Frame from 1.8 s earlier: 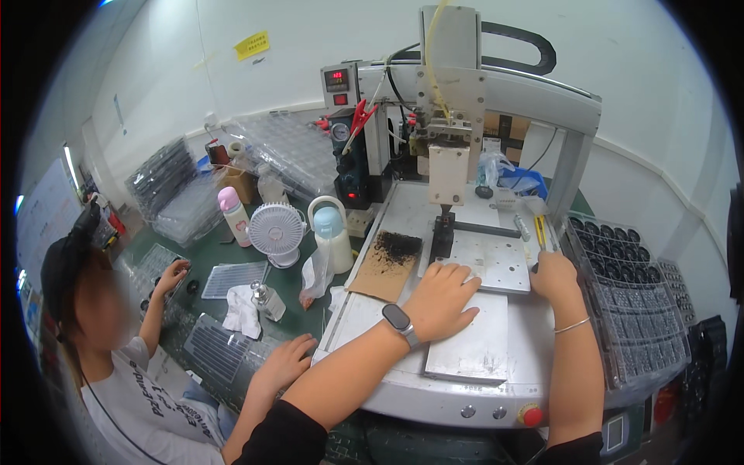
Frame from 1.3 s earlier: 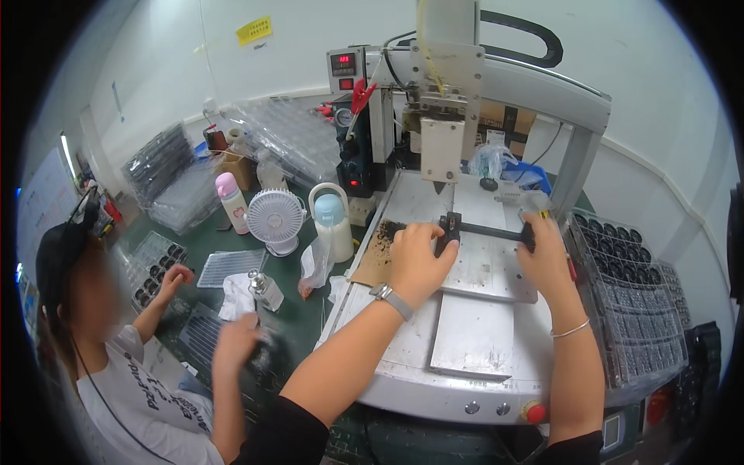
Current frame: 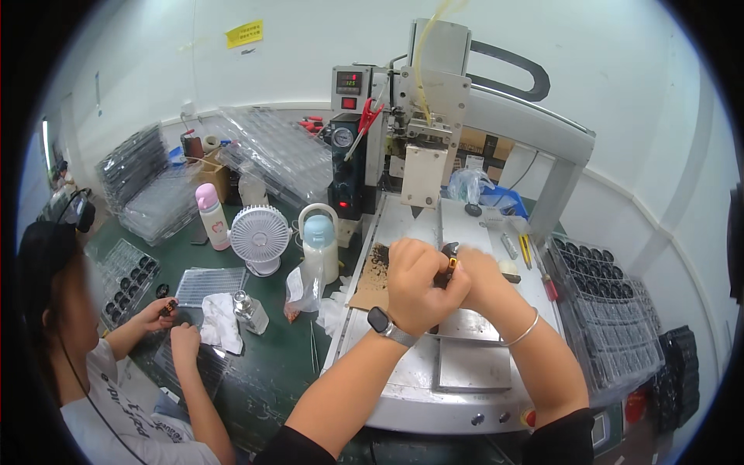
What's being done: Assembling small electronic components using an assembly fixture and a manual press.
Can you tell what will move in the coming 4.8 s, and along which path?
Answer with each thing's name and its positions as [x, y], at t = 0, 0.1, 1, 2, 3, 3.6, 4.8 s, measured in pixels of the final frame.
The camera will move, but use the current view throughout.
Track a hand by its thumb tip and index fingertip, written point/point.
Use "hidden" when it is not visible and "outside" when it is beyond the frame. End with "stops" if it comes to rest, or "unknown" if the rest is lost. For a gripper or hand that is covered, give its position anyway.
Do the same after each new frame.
black round watch case with orange insert: [448, 270] [450, 267] [462, 237] [426, 217] stops
black round watch case with orange insert: [451, 250] [454, 246] [452, 267] stops
left hand: [454, 266]/[444, 271] [458, 263]/[445, 268] [509, 351]/[509, 297] [481, 415]/[509, 340] unknown
right hand: [438, 284]/[445, 267] [438, 280]/[442, 254] [470, 236]/[471, 229] [434, 223]/[427, 212] stops

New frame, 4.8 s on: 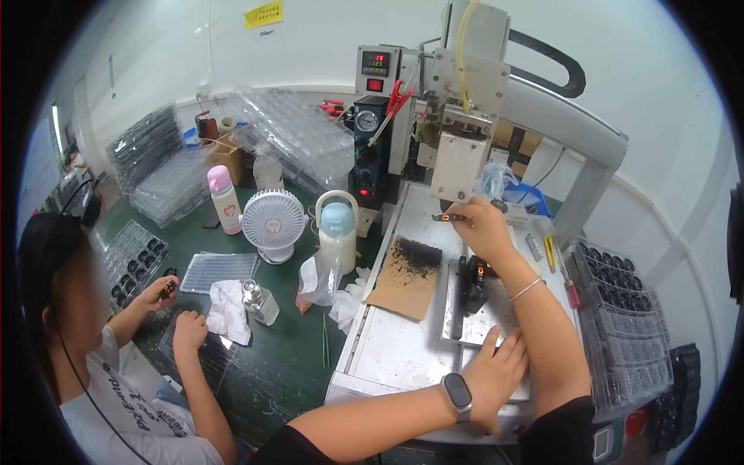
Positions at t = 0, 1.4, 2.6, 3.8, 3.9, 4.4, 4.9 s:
black round watch case with orange insert: [450, 217] [513, 344] [510, 356] [272, 387] stops
cardboard piece with black glue stains: [405, 278] [405, 278] [405, 278] [405, 278] [405, 278] [405, 278] [423, 259]
left hand: [491, 422]/[526, 348] [526, 367]/[519, 330] [524, 377]/[520, 338] [427, 364]/[399, 319] [486, 342]/[468, 293] [500, 306]/[486, 254] [440, 287]/[405, 249]
right hand: [458, 223]/[452, 213] [511, 352]/[526, 354] [510, 362]/[525, 361] [460, 430]/[487, 409] [459, 425]/[487, 409] [466, 433]/[489, 414] [472, 433]/[495, 416]

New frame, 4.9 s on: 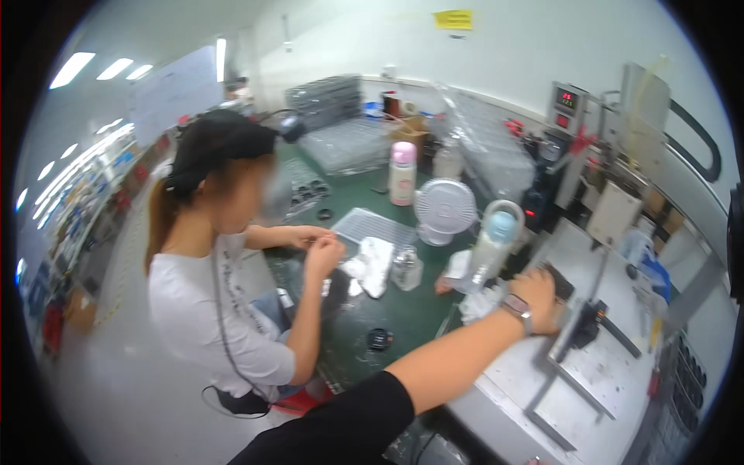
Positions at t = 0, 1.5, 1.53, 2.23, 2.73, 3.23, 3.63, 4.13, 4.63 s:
cardboard piece with black glue stains: [553, 285] [579, 258] [579, 258] [578, 256] [578, 256] [578, 254] [576, 255] [541, 281] [545, 282]
left hand: [555, 318]/[541, 272] [575, 273]/[561, 287] [575, 273]/[561, 286] [575, 271]/[560, 283] [575, 272]/[561, 284] [572, 271]/[560, 282] [567, 266]/[557, 275] [547, 309]/[532, 271] [547, 310]/[546, 281]
right hand: outside/[531, 460] [491, 461]/[521, 461] [491, 461]/[521, 461] [492, 461]/[521, 462] [492, 461]/[522, 462] outside outside outside [678, 385]/[680, 389]

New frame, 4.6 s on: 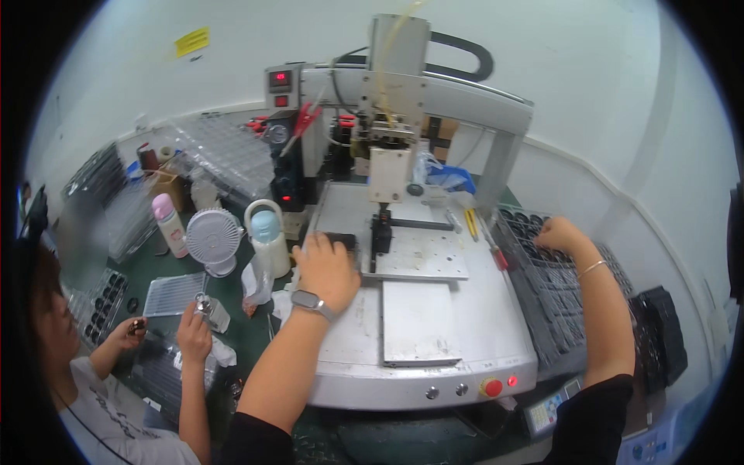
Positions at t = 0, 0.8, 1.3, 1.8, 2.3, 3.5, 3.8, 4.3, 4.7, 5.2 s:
black round watch case with orange insert: [539, 242] [550, 235] [558, 236] [561, 248] [573, 252] [552, 209] [544, 196] [436, 296] [420, 297] [407, 302]
left hand: [351, 270]/[334, 247] [358, 273]/[346, 252] [347, 275]/[337, 249] [358, 259]/[359, 234] [362, 265]/[366, 245] [374, 269]/[371, 255] [423, 280]/[418, 258] [432, 268]/[448, 263] [421, 271]/[429, 274] [393, 276]/[415, 280]
right hand: [536, 245]/[543, 246] [547, 248]/[549, 240] [555, 242]/[560, 234] [561, 257]/[565, 247] [576, 253]/[575, 255] [589, 257]/[586, 253] [543, 197]/[538, 190] [448, 300]/[421, 280] [439, 303]/[425, 269] [411, 317]/[402, 263]

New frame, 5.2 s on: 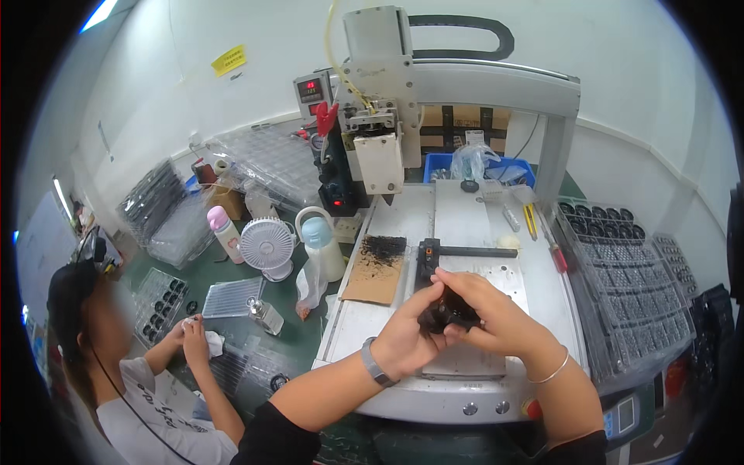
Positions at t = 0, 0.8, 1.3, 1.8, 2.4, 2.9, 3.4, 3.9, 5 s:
black round watch case with orange insert: [448, 313] [453, 318] [455, 320] [450, 319] [466, 335] [458, 330] [451, 325] hidden hidden
left hand: [434, 285]/[458, 288] [446, 296]/[465, 292] [440, 304]/[465, 288] [469, 332]/[467, 280] [464, 333]/[468, 284] [474, 349]/[470, 281] [476, 348]/[470, 288] [462, 348]/[444, 267] [488, 337]/[477, 260]
right hand: [451, 328]/[442, 272] [443, 341]/[444, 288] [442, 345]/[444, 294] [447, 344]/[441, 304] [445, 345]/[438, 314] [443, 348]/[427, 322] [442, 354]/[432, 312] [442, 345]/[421, 324] [469, 326]/[456, 305]

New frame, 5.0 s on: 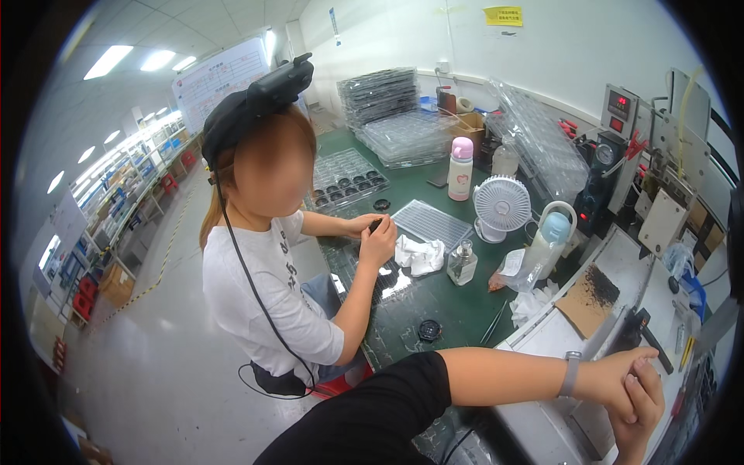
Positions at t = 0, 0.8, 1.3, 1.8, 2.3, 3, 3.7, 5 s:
black round watch case with orange insert: hidden hidden hidden hidden hidden [632, 387] [676, 364] [642, 303]
left hand: [625, 421]/[657, 355] [626, 415]/[651, 354] [630, 413]/[631, 395] [628, 412]/[642, 383] [630, 410]/[641, 383] [634, 404]/[649, 372] [639, 340]/[639, 301] [646, 324]/[637, 321]
right hand: [616, 402]/[630, 380] [612, 404]/[629, 375] [613, 404]/[629, 376] [611, 404]/[628, 376] [611, 403]/[628, 376] [613, 402]/[651, 357] [665, 370]/[683, 352] [632, 324]/[638, 322]

